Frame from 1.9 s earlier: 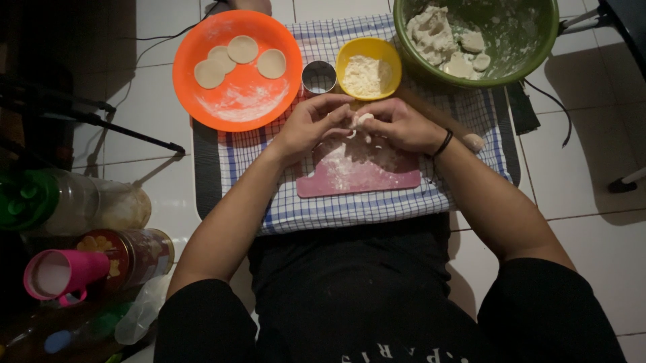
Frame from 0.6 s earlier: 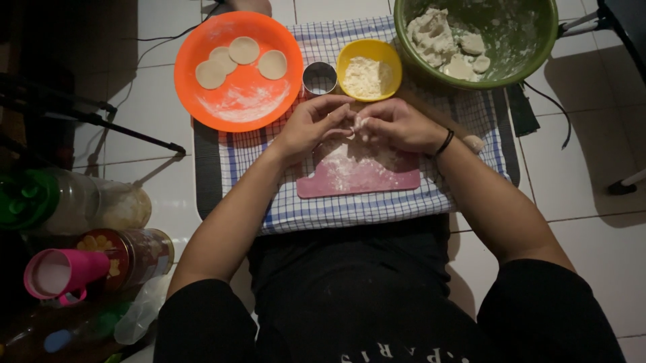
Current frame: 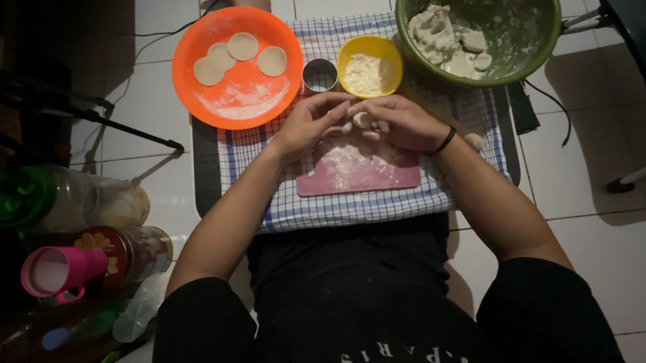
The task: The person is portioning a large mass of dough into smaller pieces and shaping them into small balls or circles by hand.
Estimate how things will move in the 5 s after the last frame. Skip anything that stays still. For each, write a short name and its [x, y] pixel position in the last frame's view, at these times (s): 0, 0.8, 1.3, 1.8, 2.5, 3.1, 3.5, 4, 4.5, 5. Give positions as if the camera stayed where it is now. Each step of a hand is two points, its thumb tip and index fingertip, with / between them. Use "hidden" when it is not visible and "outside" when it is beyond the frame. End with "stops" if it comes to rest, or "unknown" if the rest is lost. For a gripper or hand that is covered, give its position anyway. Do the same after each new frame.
right hand: [370, 102]/[353, 109] [364, 115]/[357, 119] [362, 128]/[349, 110] [362, 110]/[369, 128] [366, 114]/[355, 116] [362, 113]/[353, 110] [361, 118]/[352, 118] [360, 127]/[350, 119] [363, 121]/[355, 124] [368, 118]/[344, 112]

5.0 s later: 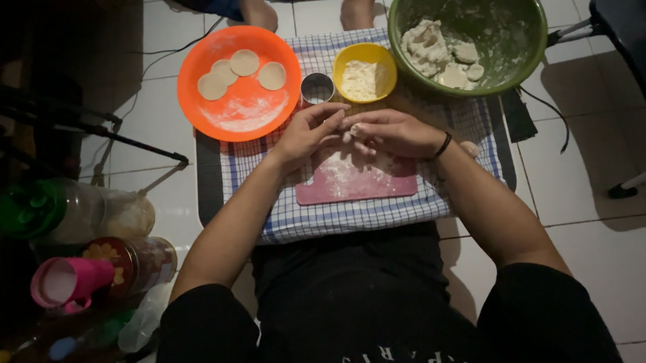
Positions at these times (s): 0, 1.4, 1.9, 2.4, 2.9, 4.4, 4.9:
small piece of dough: [357, 130] [361, 130] [354, 128] [360, 126] [365, 119] [374, 114] [374, 113]
right hand: [365, 127]/[341, 122] [362, 130]/[357, 135] [364, 130]/[344, 121] [362, 122]/[358, 120] [364, 123]/[348, 114] [374, 120]/[357, 111] [372, 122]/[363, 109]

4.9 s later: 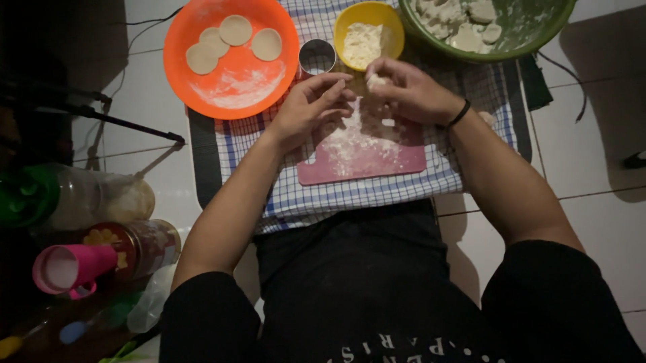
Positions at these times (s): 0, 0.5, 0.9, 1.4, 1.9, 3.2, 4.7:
small piece of dough: [378, 83] [367, 97] [358, 94] [350, 92] [350, 85] [350, 92] [352, 94]
left hand: [339, 88]/[351, 78] [345, 96]/[353, 83] [352, 99]/[351, 85] [352, 92]/[351, 87] [353, 93]/[348, 80] [350, 97]/[346, 82] [357, 106]/[352, 91]
right hand: [375, 93]/[366, 79] [373, 97]/[361, 99] [367, 101]/[346, 86] [362, 108]/[357, 79] [354, 97]/[353, 76] [358, 99]/[356, 91] [358, 98]/[361, 94]

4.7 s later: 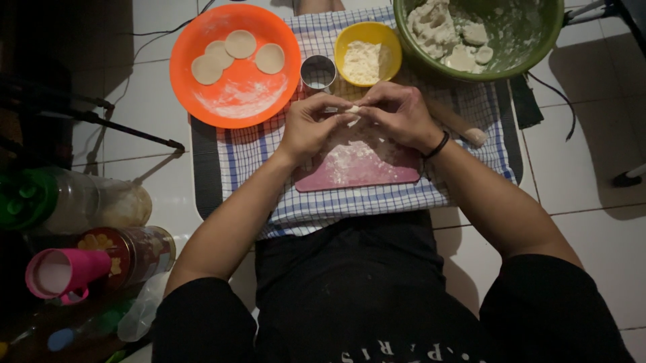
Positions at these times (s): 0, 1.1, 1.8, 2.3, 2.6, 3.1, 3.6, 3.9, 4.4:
left hand: [358, 121]/[354, 107] [357, 116]/[353, 109] [358, 115]/[359, 95] [352, 117]/[353, 97] [348, 118]/[350, 100] [354, 121]/[344, 111] [349, 112]/[336, 91] [340, 104]/[341, 97] [337, 98]/[342, 97]
right hand: [359, 114]/[362, 110] [359, 112]/[361, 110] [353, 106]/[354, 98] [354, 106]/[352, 93] [350, 116]/[349, 95] [350, 124]/[345, 113] [358, 122]/[346, 123] [356, 115]/[347, 115] [362, 104]/[356, 105]

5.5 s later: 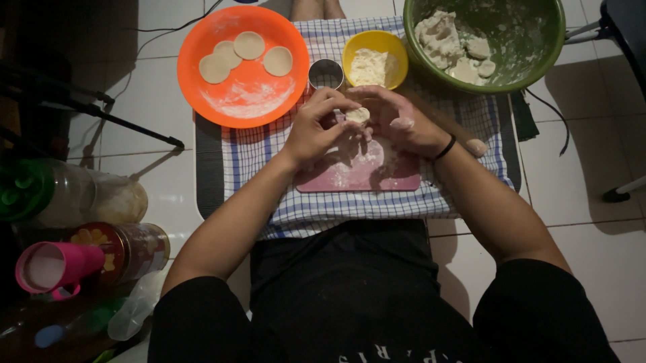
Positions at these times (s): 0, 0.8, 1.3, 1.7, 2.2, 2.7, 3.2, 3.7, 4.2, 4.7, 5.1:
small piece of dough: [357, 116] [360, 118] [356, 121] [354, 116] [344, 104] [347, 116] [347, 115] [346, 114] [350, 114] [362, 120] hidden
left hand: [360, 126]/[358, 107] [361, 127]/[359, 113] [360, 128]/[358, 112] [361, 126]/[356, 116] [343, 110]/[344, 103] [351, 125]/[351, 111] [350, 121]/[350, 110] [348, 122]/[348, 109] [352, 126]/[350, 114] [347, 123]/[341, 121] [343, 115]/[341, 125]
right hand: [404, 125]/[351, 90] [359, 123]/[363, 126] [360, 117]/[367, 128] [354, 118]/[356, 130] [372, 123]/[360, 109] [367, 123]/[373, 128] [366, 119]/[374, 127] [370, 122]/[374, 122] [353, 129]/[357, 101] [367, 127]/[365, 111] [369, 150]/[357, 145]

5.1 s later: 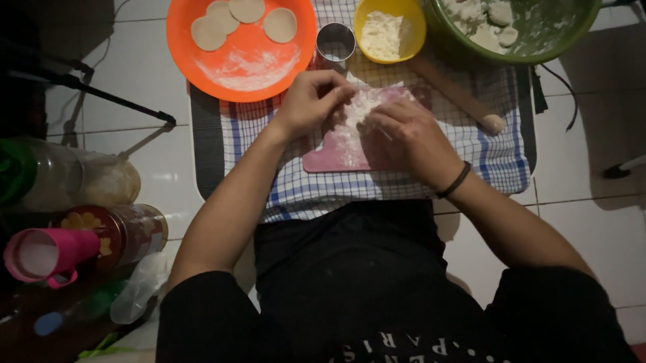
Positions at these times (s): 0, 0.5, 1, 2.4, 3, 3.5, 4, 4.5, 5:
left hand: [353, 88]/[351, 98] [356, 82]/[360, 91] [357, 90]/[358, 93] [321, 55]/[344, 88] [329, 59]/[347, 92] [332, 58]/[348, 92] [344, 66]/[348, 92] [374, 106]/[377, 86] [365, 86]/[370, 74]
right hand: [381, 127]/[369, 122] [368, 144]/[360, 133] [374, 132]/[372, 127] [376, 140]/[366, 134] [383, 125]/[379, 117] [384, 157]/[376, 145] [400, 107]/[396, 94] [382, 101]/[378, 101] [386, 102]/[378, 86]

